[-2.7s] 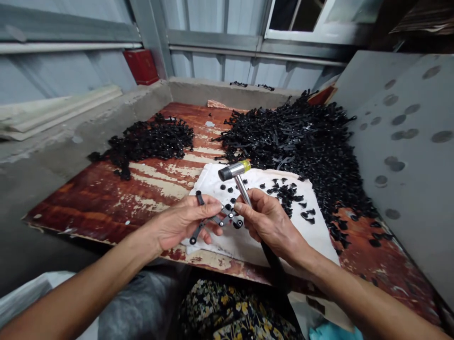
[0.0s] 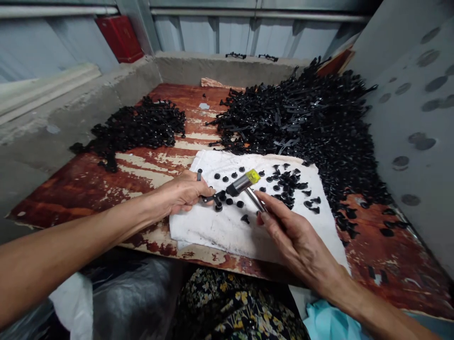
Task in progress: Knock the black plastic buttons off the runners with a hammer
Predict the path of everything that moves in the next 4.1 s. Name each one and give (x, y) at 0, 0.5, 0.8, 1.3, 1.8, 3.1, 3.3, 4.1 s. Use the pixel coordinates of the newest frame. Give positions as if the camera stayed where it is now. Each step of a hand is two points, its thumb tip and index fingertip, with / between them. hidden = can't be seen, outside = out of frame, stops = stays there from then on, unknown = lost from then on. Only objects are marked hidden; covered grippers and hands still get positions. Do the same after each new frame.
mallet with black and yellow head: (264, 211) (258, 199) (257, 200) (257, 201) (286, 228) (287, 230) (279, 217) (269, 203)
black plastic runner with buttons: (209, 196) (207, 197) (207, 198) (206, 198) (220, 225) (220, 222) stops
left hand: (215, 192)/(209, 193) (216, 193)/(209, 191) (217, 194)/(209, 191) (215, 193)/(208, 190) (231, 212)/(215, 219) (225, 206)/(212, 217) stops
right hand: (262, 215)/(249, 199) (271, 213)/(246, 179) (269, 213)/(243, 180) (270, 212)/(245, 187) (285, 225)/(273, 208) (284, 226)/(270, 208) (280, 224)/(264, 198) (280, 223)/(257, 187)

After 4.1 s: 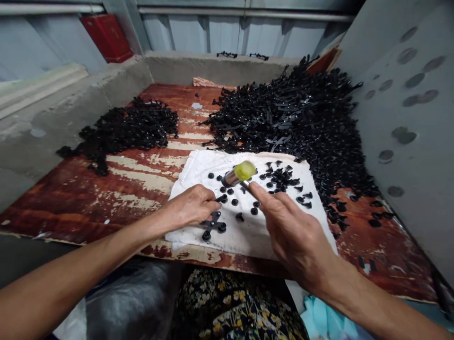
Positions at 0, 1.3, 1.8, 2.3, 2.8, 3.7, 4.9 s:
mallet with black and yellow head: (261, 200) (281, 215) (284, 219) (286, 222) (286, 221) (283, 209) (282, 211)
black plastic runner with buttons: (214, 220) (238, 224) (228, 218) stops
left hand: (219, 206)/(207, 215) (222, 216)/(207, 235) (236, 214)/(223, 225) (236, 211)/(226, 223) (237, 212)/(224, 223) (233, 212)/(217, 220) (239, 212)/(218, 222)
right hand: (273, 219)/(248, 185) (263, 211)/(267, 224) (270, 217)/(272, 229) (276, 216)/(276, 229) (275, 215)/(276, 229) (285, 220)/(266, 184) (284, 223)/(257, 192)

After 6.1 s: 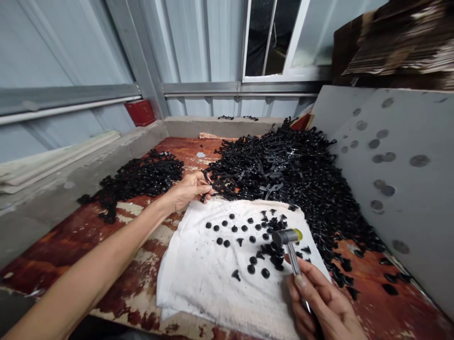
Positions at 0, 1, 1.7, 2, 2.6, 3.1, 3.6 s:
mallet with black and yellow head: (299, 280) (267, 306) (293, 316) (290, 314) (290, 314) stops
black plastic runner with buttons: (207, 183) (243, 319) (226, 274) (217, 281) stops
left hand: (213, 186)/(208, 181) (251, 329)/(242, 337) (236, 265)/(226, 270) (231, 281)/(221, 279) (233, 270)/(218, 285) (231, 267)/(218, 284) (228, 268)/(219, 282)
right hand: (294, 270)/(285, 265) (252, 300)/(254, 302) (280, 305)/(278, 303) (278, 306)/(278, 306) stops

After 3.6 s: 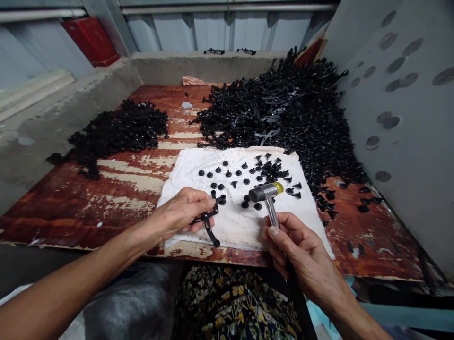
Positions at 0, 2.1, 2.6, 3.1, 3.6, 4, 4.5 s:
mallet with black and yellow head: (276, 228) (252, 215) (248, 196) (242, 198) (251, 215) stops
black plastic runner with buttons: (208, 215) (205, 214) (217, 222) (207, 212) (197, 189) stops
left hand: (221, 204)/(212, 216) (215, 205)/(206, 216) (223, 216)/(214, 231) (211, 200)/(209, 202) (200, 184)/(194, 182) stops
right hand: (267, 225)/(265, 227) (269, 226)/(240, 193) (234, 201)/(235, 206) (224, 194)/(232, 203) (246, 207)/(243, 208) (251, 208)/(249, 209) (252, 209)/(248, 210)

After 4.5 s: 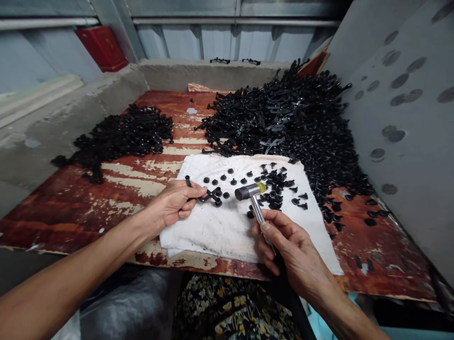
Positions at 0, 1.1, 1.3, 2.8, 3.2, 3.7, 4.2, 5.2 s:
mallet with black and yellow head: (263, 227) (263, 226) (263, 226) (250, 201) (250, 196) (256, 193) (258, 195) (282, 215)
black plastic runner with buttons: (203, 196) (204, 197) (203, 197) (206, 198) (206, 197) (205, 196) (206, 197) (217, 215)
left hand: (207, 194)/(202, 192) (208, 194)/(205, 193) (209, 193)/(205, 193) (210, 193)/(204, 189) (210, 191)/(204, 187) (208, 192)/(203, 193) (211, 193)/(205, 192) (225, 202)/(211, 213)
right hand: (261, 221)/(255, 221) (260, 222)/(255, 220) (260, 221)/(254, 220) (259, 212)/(232, 188) (260, 206)/(233, 181) (263, 205)/(238, 174) (261, 203)/(238, 179) (285, 218)/(268, 197)

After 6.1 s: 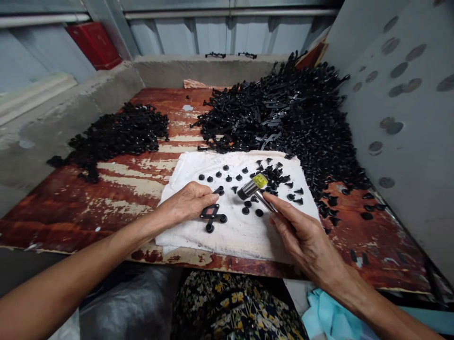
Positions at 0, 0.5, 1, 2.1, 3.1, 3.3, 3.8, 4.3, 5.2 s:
mallet with black and yellow head: (275, 212) (273, 211) (253, 191) (252, 189) (254, 199) (263, 202) (263, 205) (263, 205) (257, 198)
black plastic runner with buttons: (211, 212) (209, 211) (208, 211) (208, 211) (202, 193) stops
left hand: (222, 198)/(208, 211) (218, 198)/(204, 208) (215, 198)/(202, 207) (216, 198)/(204, 207) (205, 189)/(198, 201) (206, 187)/(199, 199) (208, 187)/(200, 197) (210, 186)/(202, 196) (208, 188)/(194, 195)
right hand: (274, 216)/(261, 195) (275, 216)/(259, 196) (259, 203)/(237, 176) (254, 192)/(238, 172) (242, 195)/(248, 202) (252, 199)/(256, 205) (252, 200)/(256, 206) (253, 200)/(257, 207) (255, 198)/(247, 185)

